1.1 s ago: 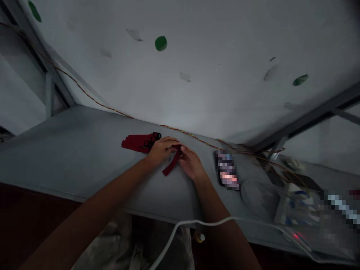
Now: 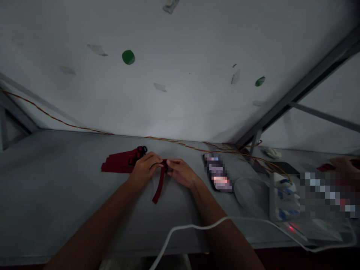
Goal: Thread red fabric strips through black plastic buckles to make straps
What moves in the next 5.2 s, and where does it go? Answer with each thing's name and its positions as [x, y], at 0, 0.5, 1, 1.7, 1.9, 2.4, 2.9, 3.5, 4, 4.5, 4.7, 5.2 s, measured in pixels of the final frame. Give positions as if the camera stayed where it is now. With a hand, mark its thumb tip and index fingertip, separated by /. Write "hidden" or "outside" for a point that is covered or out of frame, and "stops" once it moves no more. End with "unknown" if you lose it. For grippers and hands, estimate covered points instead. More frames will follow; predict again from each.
red fabric strip: [161, 178] [163, 183] [157, 181] [160, 167] [164, 175] [161, 171] [166, 182] [166, 185] [166, 183] [166, 181] [164, 182] [169, 181]
left hand: [162, 163]/[162, 164] [164, 166]/[162, 168] [160, 163]/[164, 164] [162, 161]/[164, 155] [161, 161]/[165, 157] [161, 162]/[165, 161] [166, 169]/[167, 174] [170, 174]/[171, 165] [168, 172]/[169, 167] [168, 170]/[164, 170] [166, 169]/[162, 170] [164, 167]/[162, 170]
right hand: [167, 161]/[162, 162] [166, 164]/[163, 164] [166, 160]/[164, 164] [169, 159]/[167, 156] [171, 160]/[168, 157] [169, 162]/[168, 157] [168, 170]/[164, 165] [169, 165]/[167, 164] [169, 168]/[165, 162] [170, 162]/[169, 161] [169, 160]/[167, 160] [168, 164]/[164, 159]

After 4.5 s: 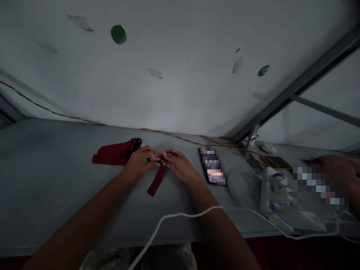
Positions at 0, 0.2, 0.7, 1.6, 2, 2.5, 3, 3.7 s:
red fabric strip: [160, 174] [158, 175] [163, 174] [174, 162] [174, 161] [168, 161] [161, 170] [191, 138]
black plastic slider buckle: hidden hidden hidden [159, 158] [157, 158] [157, 155] [164, 156] [172, 157]
black plastic loop buckle: hidden hidden hidden [169, 146] [171, 146] hidden hidden [180, 153]
left hand: [161, 163]/[158, 162] [159, 162]/[155, 162] [158, 160]/[156, 162] [160, 159]/[156, 159] [156, 157]/[151, 157] [156, 155]/[153, 153] [162, 158]/[158, 158] [173, 163]/[176, 152]
right hand: [164, 154]/[163, 154] [163, 153]/[161, 153] [162, 157]/[158, 151] [169, 146]/[166, 144] [172, 148]/[169, 149] [165, 155]/[161, 147] [164, 153]/[161, 154] [204, 139]/[203, 140]

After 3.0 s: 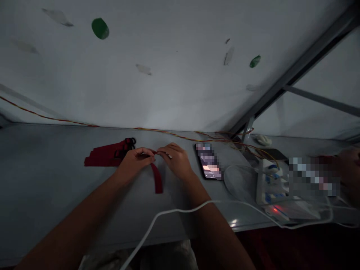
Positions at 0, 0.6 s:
red fabric strip: [155, 169] [185, 135]
black plastic slider buckle: [158, 154] [167, 155]
left hand: [156, 157]/[152, 157] [169, 161]/[171, 150]
right hand: [158, 152]/[155, 153] [197, 135]/[197, 136]

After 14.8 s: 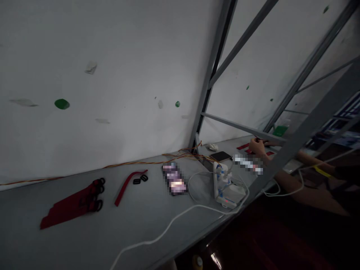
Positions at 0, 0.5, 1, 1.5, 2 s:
red strap with black buckles: [73, 214] [73, 214] [73, 214] [77, 221] [81, 223]

